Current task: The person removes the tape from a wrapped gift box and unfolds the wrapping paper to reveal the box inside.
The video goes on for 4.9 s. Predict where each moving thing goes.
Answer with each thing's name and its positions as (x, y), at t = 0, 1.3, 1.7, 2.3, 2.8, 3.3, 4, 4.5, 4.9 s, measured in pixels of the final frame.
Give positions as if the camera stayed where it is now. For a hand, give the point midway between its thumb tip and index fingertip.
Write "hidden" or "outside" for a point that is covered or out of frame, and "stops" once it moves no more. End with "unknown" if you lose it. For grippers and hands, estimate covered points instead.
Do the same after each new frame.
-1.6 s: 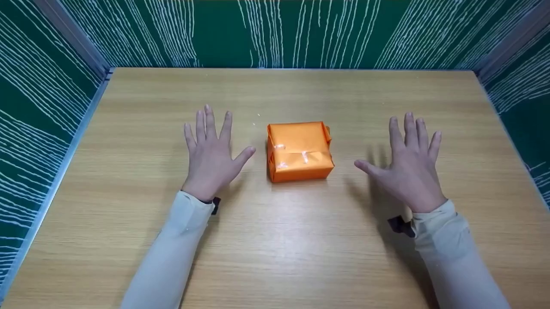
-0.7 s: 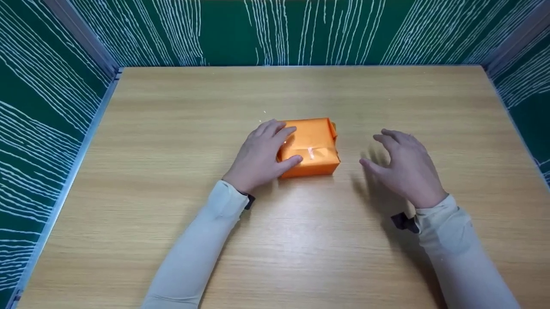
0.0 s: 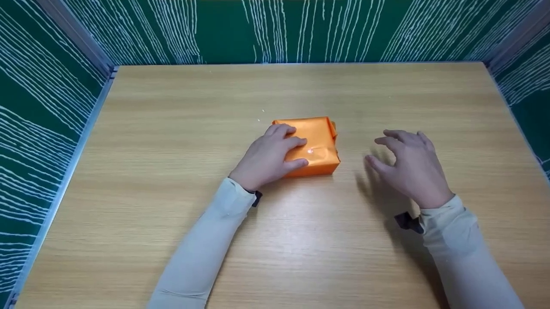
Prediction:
left hand: (317, 151) (319, 166) (317, 167) (317, 165) (316, 164) (319, 161) (319, 162) (320, 162) (322, 156)
right hand: (382, 150) (382, 154) (381, 156) (373, 151) (352, 147) (337, 157) (335, 163) stops

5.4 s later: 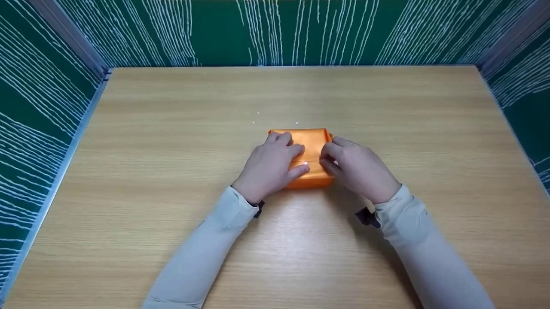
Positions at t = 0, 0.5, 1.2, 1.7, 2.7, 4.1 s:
right hand: (335, 160) (336, 159) (335, 161) (336, 159) (337, 159) (345, 156)

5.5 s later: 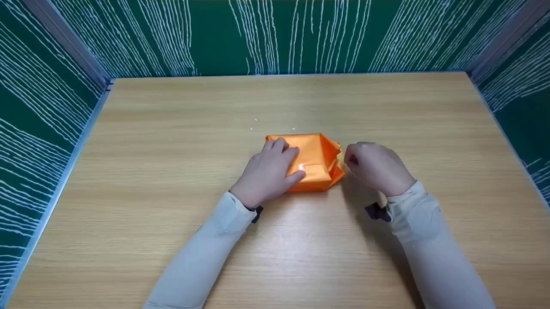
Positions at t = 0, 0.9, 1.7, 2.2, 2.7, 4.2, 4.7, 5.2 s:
left hand: (311, 161) (311, 162) (311, 161) (311, 161) (312, 160) (292, 157) (293, 156) (288, 158)
right hand: (361, 162) (365, 172) (354, 153) (328, 171) (325, 171) stops

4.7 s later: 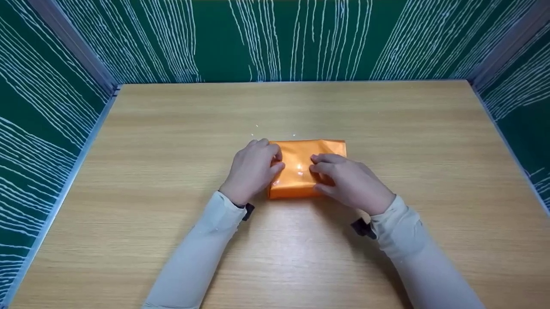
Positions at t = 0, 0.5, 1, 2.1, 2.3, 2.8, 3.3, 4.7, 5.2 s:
left hand: (291, 162) (286, 164) (286, 164) (289, 154) (290, 159) (293, 165) (287, 164) (277, 157) (264, 153)

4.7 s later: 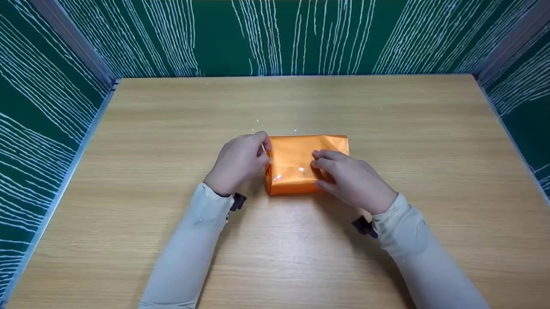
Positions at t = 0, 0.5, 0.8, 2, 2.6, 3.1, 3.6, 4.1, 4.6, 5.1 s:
left hand: (277, 152) (264, 147) (258, 151) (273, 143) (287, 177) (286, 175) (277, 177) stops

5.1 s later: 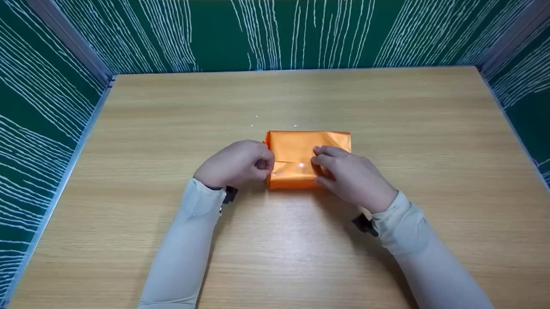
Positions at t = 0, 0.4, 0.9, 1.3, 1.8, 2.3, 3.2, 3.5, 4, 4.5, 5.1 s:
left hand: (276, 170) (285, 168) (292, 173) (290, 171) (293, 173) (288, 167) (249, 170) (252, 178) (254, 170) (274, 150) (304, 162)

